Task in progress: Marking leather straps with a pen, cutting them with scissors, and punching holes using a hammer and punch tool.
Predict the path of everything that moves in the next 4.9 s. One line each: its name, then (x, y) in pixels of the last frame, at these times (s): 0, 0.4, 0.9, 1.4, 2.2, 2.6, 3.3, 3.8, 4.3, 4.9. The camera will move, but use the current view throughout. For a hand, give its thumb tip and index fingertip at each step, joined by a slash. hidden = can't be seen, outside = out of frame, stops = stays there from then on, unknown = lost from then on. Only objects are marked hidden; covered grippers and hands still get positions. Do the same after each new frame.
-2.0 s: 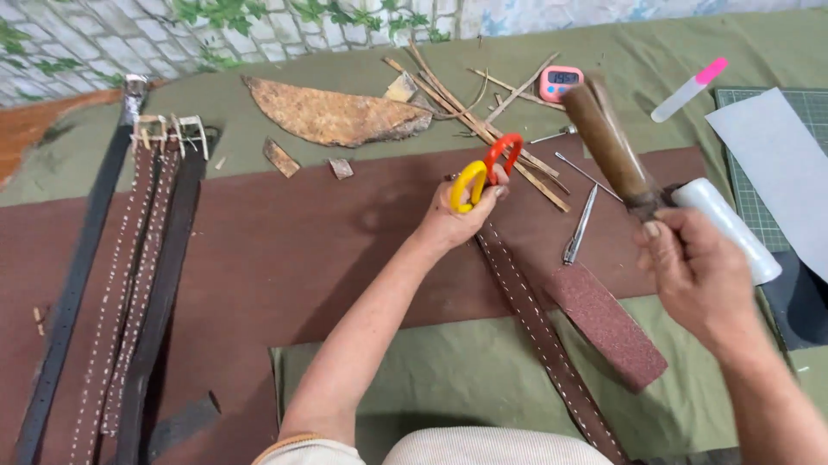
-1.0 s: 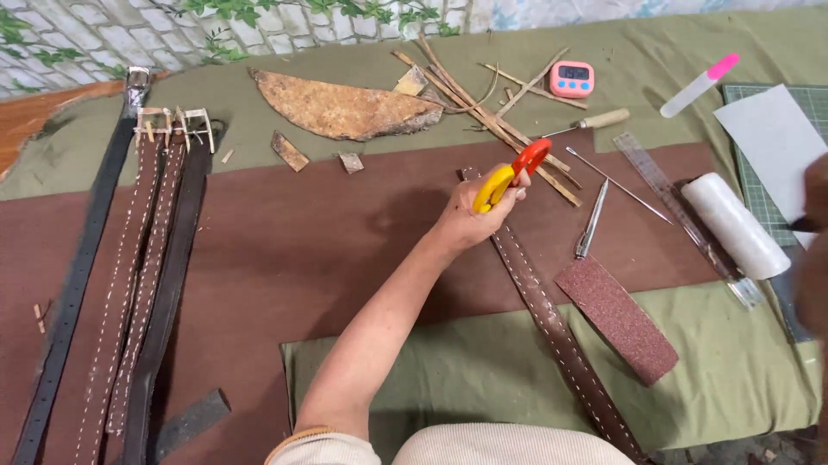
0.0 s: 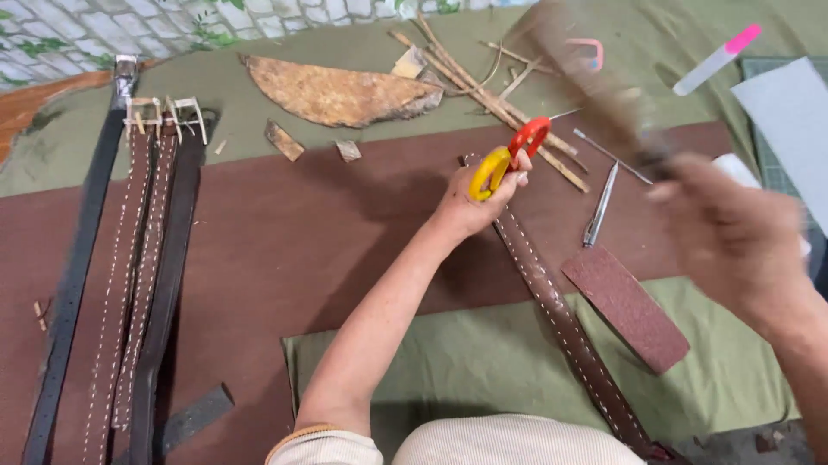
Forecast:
scissors with red and yellow handles: (506, 165) (506, 169) (531, 191) (575, 225) (592, 226) (586, 226) (576, 224) (575, 219) (530, 184) (536, 176)
chisel with thick wooden handle: (634, 142) (673, 223) (680, 220) stops
left hand: (511, 174)/(520, 168) (514, 174)/(522, 170) (542, 200)/(543, 165) (480, 195)/(487, 187) (486, 195)/(492, 188) (487, 194)/(492, 186) (485, 195)/(491, 187) (484, 197)/(489, 188) (525, 220)/(511, 130) (535, 173)/(541, 167)
right hand: (679, 189)/(652, 169) (672, 247)/(685, 235) (488, 212)/(506, 195) (522, 207)/(533, 202) (538, 206)/(548, 198) (534, 209)/(543, 201) (524, 205)/(535, 198) (518, 203)/(531, 198) (495, 189)/(510, 180) (546, 178)/(567, 157)

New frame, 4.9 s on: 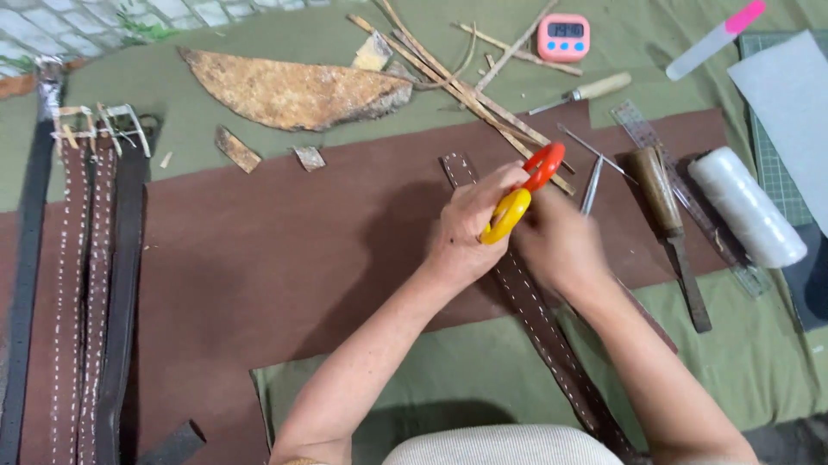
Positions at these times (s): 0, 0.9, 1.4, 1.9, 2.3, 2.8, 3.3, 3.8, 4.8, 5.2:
scissors with red and yellow handles: (519, 198) (487, 174) (491, 176) (489, 177) (491, 182) (459, 162) (440, 174) (391, 162) (434, 167) (436, 168)
chisel with thick wooden handle: (671, 230) (640, 167) hidden hidden hidden (692, 238) (685, 243) stops
left hand: (517, 195)/(524, 188) (490, 184)/(505, 170) (494, 189)/(509, 167) (490, 185)/(507, 170) (495, 188)/(508, 170) (478, 170)/(486, 164) (466, 174)/(468, 163) (404, 145)/(401, 133) (452, 159)/(449, 142) (454, 159)/(452, 142)
right hand: (531, 189)/(554, 166) (637, 204)/(660, 143) (636, 145)/(617, 94) (595, 210)/(583, 141) (663, 194)/(690, 58) (687, 254)/(708, 222) (475, 252)/(487, 219) stops

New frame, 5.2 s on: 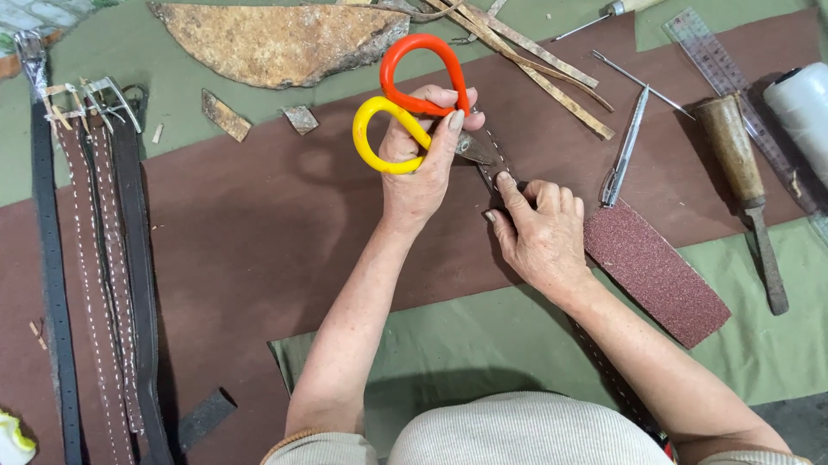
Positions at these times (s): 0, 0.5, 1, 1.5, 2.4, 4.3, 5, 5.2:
scissors with red and yellow handles: (437, 128) (441, 126) (461, 123) (469, 130) (503, 139) (520, 139) (499, 128) (500, 130)
chisel with thick wooden handle: (750, 198) (750, 198) (750, 198) (744, 181) hidden hidden (759, 157) (743, 182)
left hand: (459, 115)/(454, 95) (467, 117)/(461, 106) (488, 125)/(496, 113) (496, 137)/(504, 128) (513, 148)/(529, 140) (525, 149)/(543, 137) (509, 142)/(518, 137) (507, 144)/(521, 136)
right hand: (495, 212)/(500, 178) (495, 211)/(505, 174) (508, 219)/(513, 190) (729, 194)/(763, 181) (758, 77)/outside (673, 207)/(599, 103) (743, 181)/(760, 155) (735, 219)/(772, 172)

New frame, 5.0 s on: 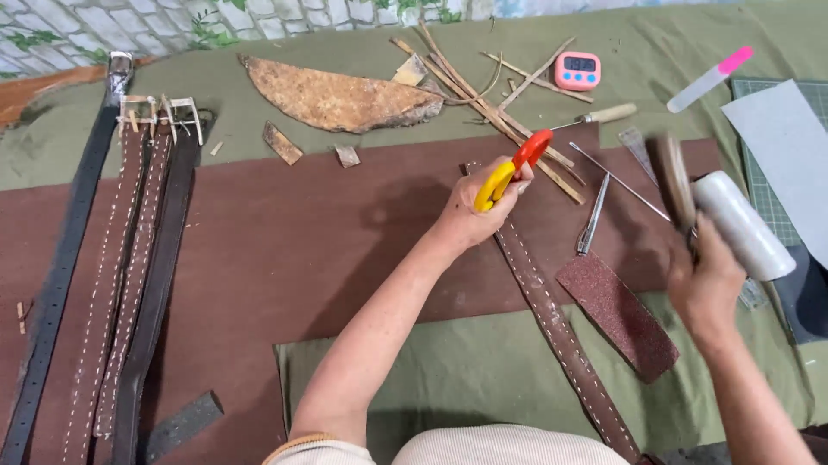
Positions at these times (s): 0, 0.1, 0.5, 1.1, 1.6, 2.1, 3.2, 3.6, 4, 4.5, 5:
scissors with red and yellow handles: (511, 173) (511, 175) (505, 174) (503, 178) (516, 178) (549, 215) (551, 293) (549, 296) (546, 288) (549, 286) (555, 277)
chisel with thick wooden handle: (686, 222) (677, 244) stops
brown leather strap with white stitching: (546, 311) (546, 311) (546, 311) (546, 311) (546, 311) (546, 311) (514, 251) (514, 249) (511, 246) (508, 250) (532, 309)
left hand: (517, 184)/(524, 181) (515, 187)/(527, 180) (516, 182)/(526, 175) (515, 187)/(521, 182) (529, 189)/(530, 179) (515, 226)/(505, 175) (492, 211)/(492, 216) (491, 216)/(493, 223) stops
right hand: (677, 240)/(686, 223) (674, 273)/(696, 239) (189, 117)/(223, 202) (628, 285)/(617, 253) (512, 223)/(520, 193) (510, 212)/(515, 208) (511, 252)/(516, 242) (508, 256)/(513, 245) (506, 250)/(513, 236) (507, 247)/(515, 235) (507, 245)/(510, 240)

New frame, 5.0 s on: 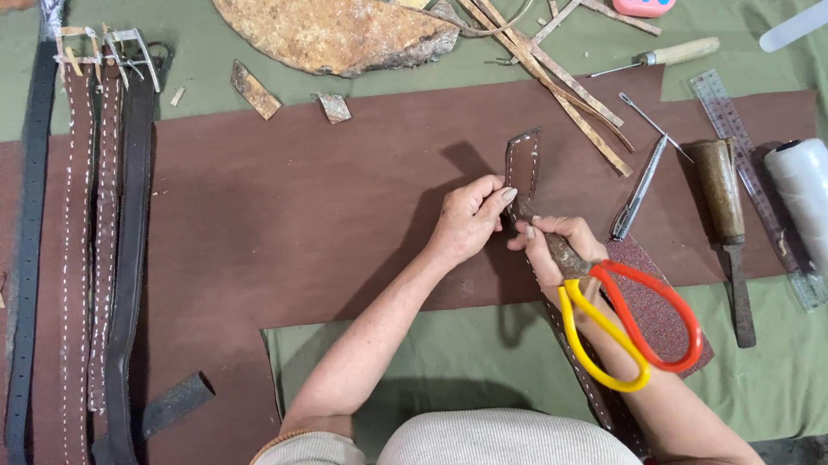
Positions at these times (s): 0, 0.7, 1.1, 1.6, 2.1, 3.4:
scissors with red and yellow handles: (582, 275) (569, 282) (570, 280) (562, 286) (553, 288) (586, 270)
brown leather strap with white stitching: (549, 298) (523, 214) (522, 213) (523, 216) (522, 217) (536, 286)

